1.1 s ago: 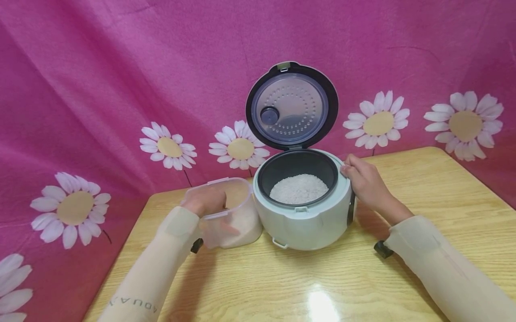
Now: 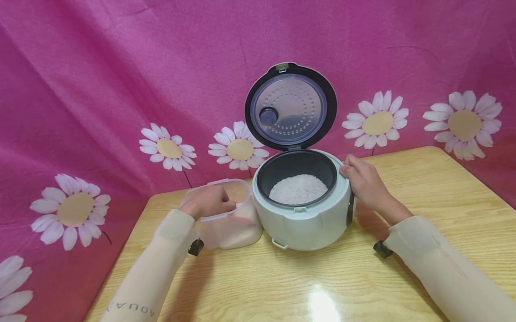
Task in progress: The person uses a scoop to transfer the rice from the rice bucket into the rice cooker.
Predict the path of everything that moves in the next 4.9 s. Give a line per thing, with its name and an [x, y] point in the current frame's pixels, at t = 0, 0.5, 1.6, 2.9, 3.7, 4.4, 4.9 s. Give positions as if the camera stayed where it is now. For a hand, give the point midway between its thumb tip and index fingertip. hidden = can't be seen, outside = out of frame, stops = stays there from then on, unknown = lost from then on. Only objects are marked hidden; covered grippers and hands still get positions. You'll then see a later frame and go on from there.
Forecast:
orange-red plastic scoop: [236, 217] [237, 209] [230, 196] [213, 188] [229, 174] [249, 171] [264, 170]
left hand: [231, 208] [230, 207] [219, 196] [201, 191] [212, 177] [234, 173] [249, 172]

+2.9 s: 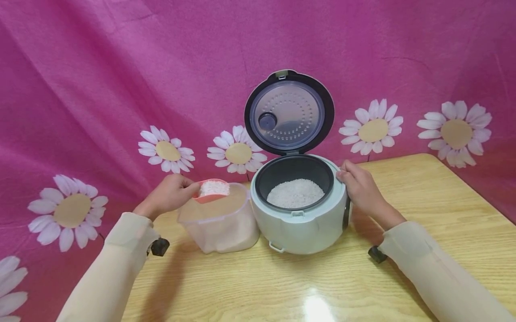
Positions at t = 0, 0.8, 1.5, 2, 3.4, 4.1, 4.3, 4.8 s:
orange-red plastic scoop: [211, 191] [227, 177] [247, 174] [262, 174] [286, 178] [290, 176] stops
left hand: [200, 193] [211, 180] [233, 176] [248, 175] [269, 173] [275, 170] stops

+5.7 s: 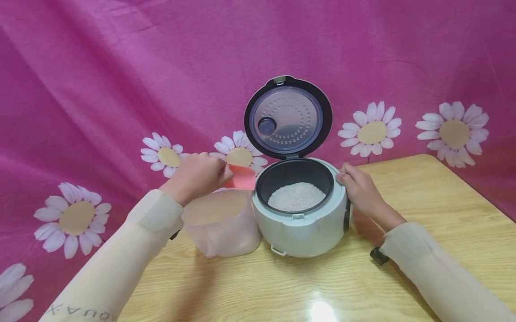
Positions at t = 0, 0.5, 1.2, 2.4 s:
orange-red plastic scoop: [239, 177] [218, 188] [210, 200] [213, 216]
left hand: [225, 174] [204, 184] [198, 196] [214, 212]

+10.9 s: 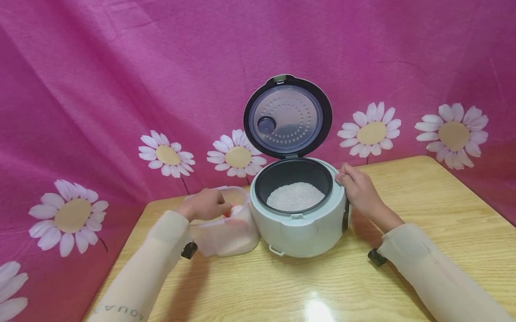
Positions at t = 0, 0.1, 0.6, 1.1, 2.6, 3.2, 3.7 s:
orange-red plastic scoop: [234, 214] [234, 212] [230, 206] [229, 201] [221, 182] [246, 171] [268, 173]
left hand: [231, 211] [231, 210] [226, 204] [219, 202] [205, 183] [232, 173] [253, 175]

